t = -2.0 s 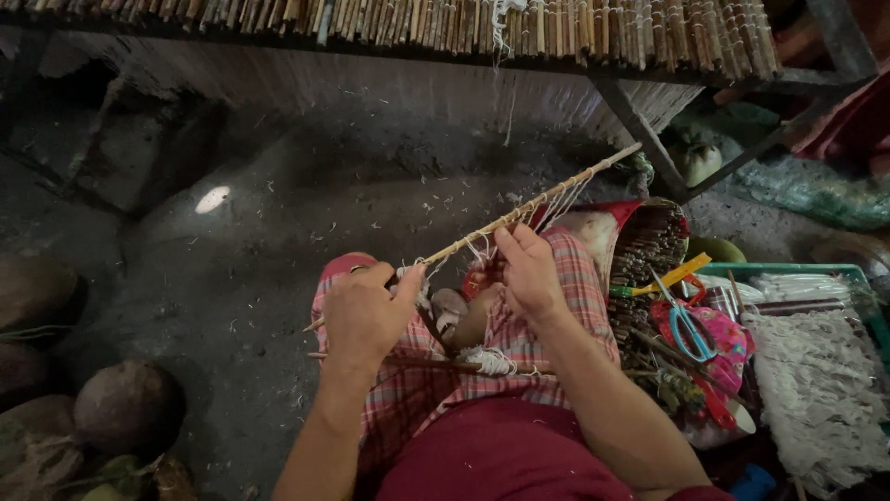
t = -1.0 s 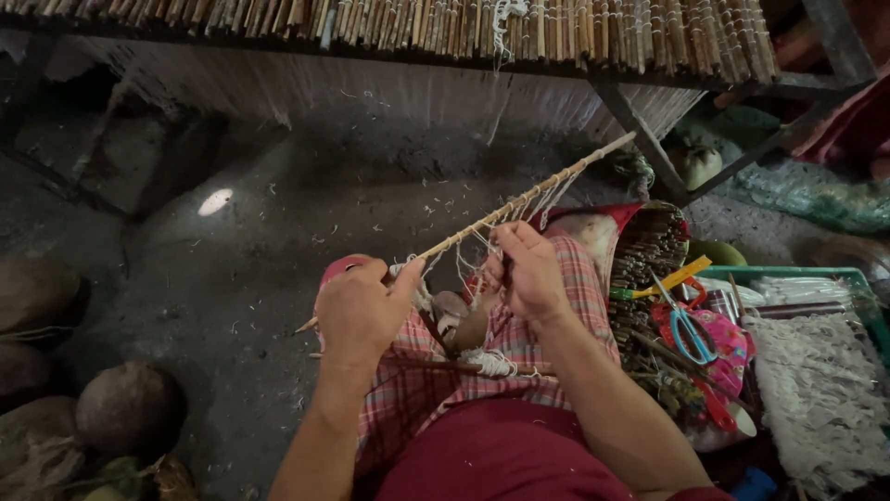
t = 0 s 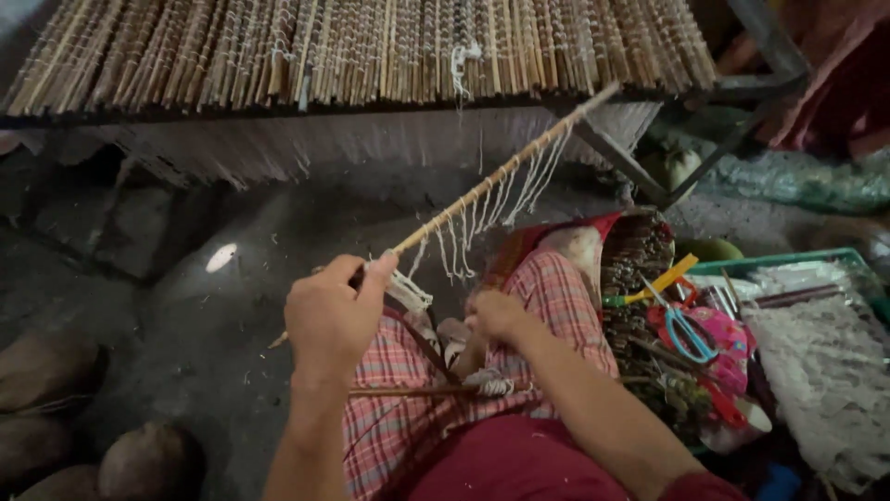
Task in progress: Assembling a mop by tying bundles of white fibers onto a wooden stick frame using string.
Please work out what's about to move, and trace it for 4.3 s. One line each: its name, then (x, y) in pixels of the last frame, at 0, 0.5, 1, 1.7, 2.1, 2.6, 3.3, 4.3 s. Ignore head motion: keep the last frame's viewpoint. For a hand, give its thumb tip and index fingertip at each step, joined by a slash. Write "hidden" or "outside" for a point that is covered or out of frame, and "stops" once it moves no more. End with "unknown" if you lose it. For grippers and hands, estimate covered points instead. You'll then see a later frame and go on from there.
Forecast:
light wooden stick with knotted white strings: (448, 213) (458, 243) (459, 245) (455, 217) (470, 238) (493, 223) (485, 229) (484, 232)
left hand: (392, 261)/(371, 275) (408, 288)/(398, 279) (406, 293)/(409, 280) (391, 279)/(390, 274) (410, 288)/(407, 287) (405, 290)/(395, 316) (416, 289)/(389, 320) (414, 292)/(395, 311)
right hand: (461, 319)/(469, 316) (457, 262)/(452, 255) (449, 267)/(447, 272) (470, 333)/(476, 329) (428, 265)/(423, 272) (435, 285)/(433, 277) (457, 264)/(455, 265) (437, 293)/(446, 296)

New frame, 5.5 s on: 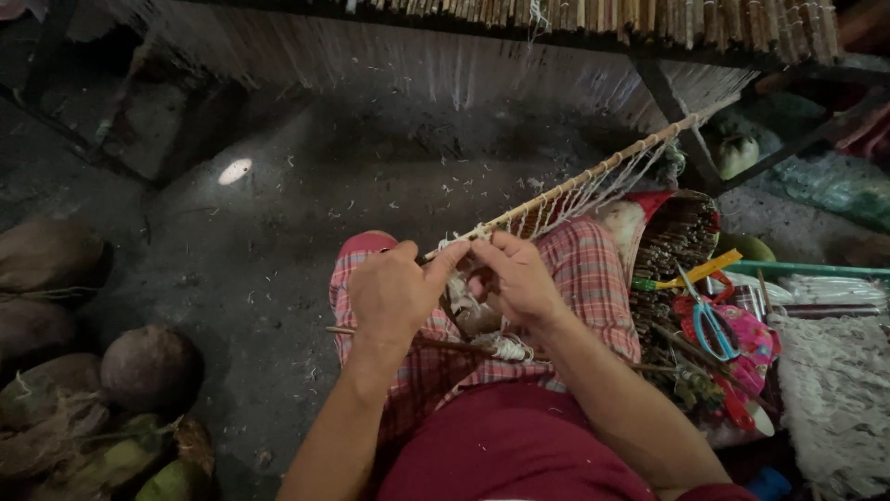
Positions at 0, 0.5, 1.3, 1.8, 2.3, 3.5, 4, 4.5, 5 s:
left hand: (462, 250)/(414, 267) (451, 257)/(417, 281) (456, 255)/(418, 287) (446, 253)/(438, 248) (440, 261)/(456, 234) (449, 255)/(430, 235) (447, 256)/(426, 231) (450, 253)/(419, 235) (443, 256)/(419, 241)
right hand: (473, 240)/(478, 256) (480, 237)/(476, 252) (479, 237)/(474, 253) (484, 233)/(475, 246) (479, 237)/(474, 252) (496, 232)/(488, 238) (478, 244)/(475, 252) (490, 236)/(486, 245) (486, 237)/(483, 251)

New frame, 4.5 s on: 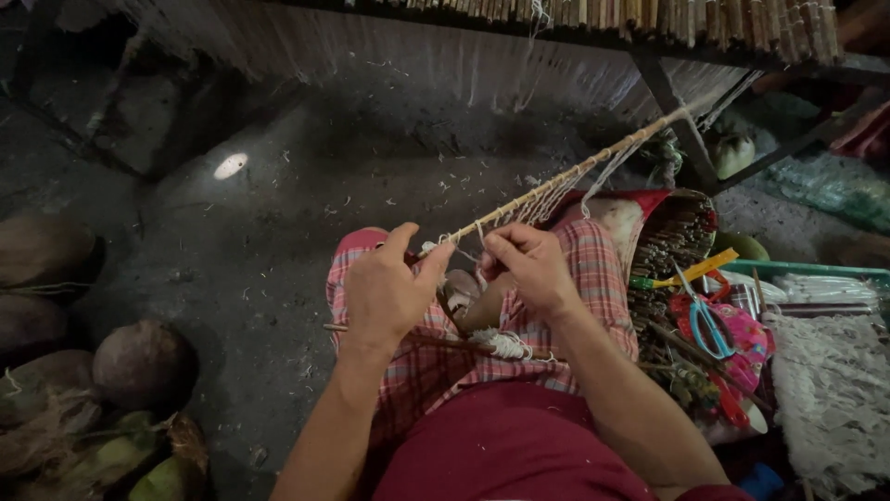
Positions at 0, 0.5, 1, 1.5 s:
left hand: (450, 250)/(418, 231) (443, 253)/(418, 237) (433, 258)/(421, 237) (425, 257)/(416, 229)
right hand: (490, 233)/(486, 242) (486, 235)/(483, 248) (506, 223)/(495, 236) (480, 243)/(476, 247)

